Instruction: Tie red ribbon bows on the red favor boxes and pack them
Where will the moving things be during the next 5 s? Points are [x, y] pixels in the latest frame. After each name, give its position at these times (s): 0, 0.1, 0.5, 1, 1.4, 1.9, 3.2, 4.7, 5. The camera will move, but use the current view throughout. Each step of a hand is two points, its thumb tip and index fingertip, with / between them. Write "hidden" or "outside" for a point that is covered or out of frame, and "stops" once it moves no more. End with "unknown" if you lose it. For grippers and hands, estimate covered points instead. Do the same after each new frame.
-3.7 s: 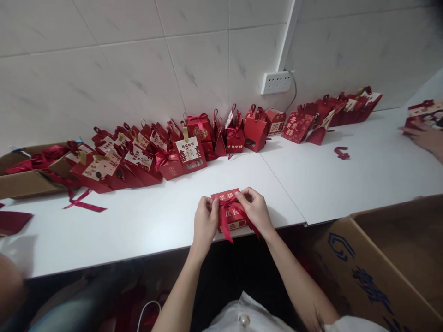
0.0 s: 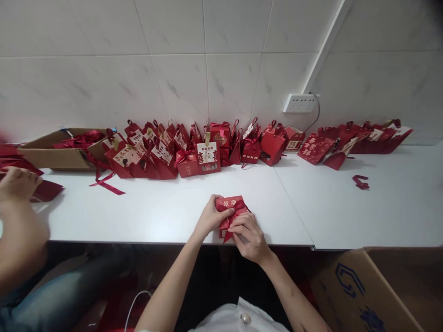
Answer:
red favor box with ribbon bow: [231, 216] [232, 215] [231, 218] [233, 218] [235, 217] [234, 215] [232, 210] [237, 211] [239, 212]
left hand: [232, 209]/[223, 201] [232, 209]/[223, 201] [233, 213]/[224, 203] [233, 214]/[225, 204] [231, 204]/[223, 194] [225, 200]/[220, 210] [235, 203]/[228, 192] [236, 228]/[223, 188] [235, 230]/[224, 187]
right hand: [233, 230]/[228, 233] [233, 231]/[228, 234] [235, 236]/[231, 242] [237, 240]/[233, 249] [260, 201]/[257, 209] [243, 203]/[247, 212] [233, 225]/[228, 228] [243, 226]/[254, 196] [244, 231]/[253, 192]

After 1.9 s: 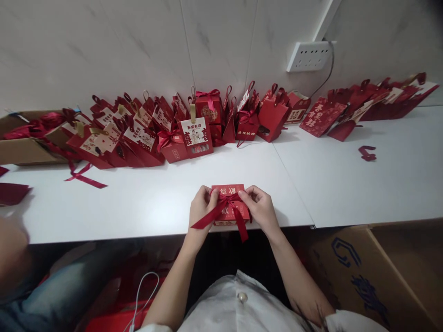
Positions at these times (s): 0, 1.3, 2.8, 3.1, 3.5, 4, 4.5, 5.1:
red favor box with ribbon bow: [228, 205] [227, 199] [232, 199] [235, 201] [262, 216] [328, 231] [421, 271] outside
left hand: [217, 189]/[212, 200] [229, 192]/[221, 178] [232, 219]/[215, 175] [231, 220]/[215, 174] [245, 240]/[233, 180] [280, 174]/[286, 183] [416, 300]/outside outside
right hand: [239, 191]/[244, 200] [228, 215]/[223, 217] [239, 215]/[250, 181] [241, 220]/[250, 177] [268, 236]/[294, 191] [321, 251]/[406, 224] [372, 281]/outside [431, 305]/outside

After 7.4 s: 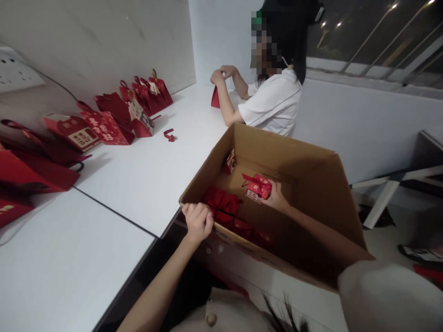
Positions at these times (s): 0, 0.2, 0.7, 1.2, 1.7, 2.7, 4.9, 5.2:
red favor box with ribbon bow: [258, 188] [253, 201] [254, 192] [254, 209] [250, 208] [245, 215] hidden hidden
right hand: [257, 200]/[266, 181] [254, 210]/[258, 192] [265, 188]/[251, 192] [255, 219]/[258, 200] [249, 215]/[249, 197] [250, 223]/[240, 222] unknown

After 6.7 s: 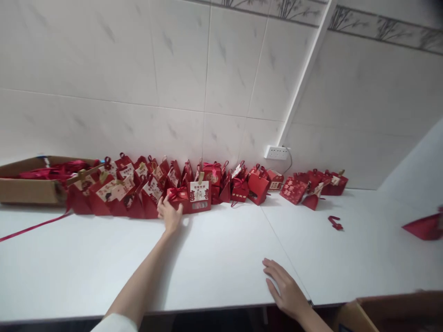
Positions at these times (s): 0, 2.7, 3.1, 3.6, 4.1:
red favor box with ribbon bow: [177, 200] hidden hidden hidden [217, 229]

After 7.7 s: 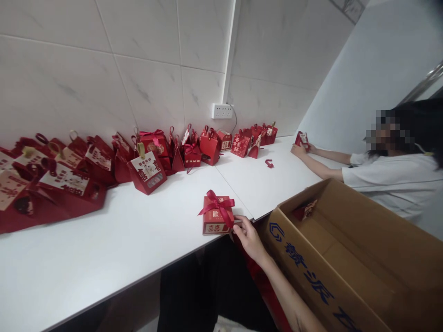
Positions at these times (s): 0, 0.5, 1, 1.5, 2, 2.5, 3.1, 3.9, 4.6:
red favor box with ribbon bow: [217, 215] [217, 215] [216, 216] [216, 215] [214, 216] [214, 218] [212, 216] [207, 225] [208, 221]
right hand: [234, 225]/[231, 218] [234, 224]/[231, 218] [226, 216]/[233, 216] [227, 215]/[233, 223] [225, 217]/[232, 222] [222, 201]/[225, 209] [223, 220]/[228, 230] [218, 156]/[216, 150] [220, 210]/[225, 214]

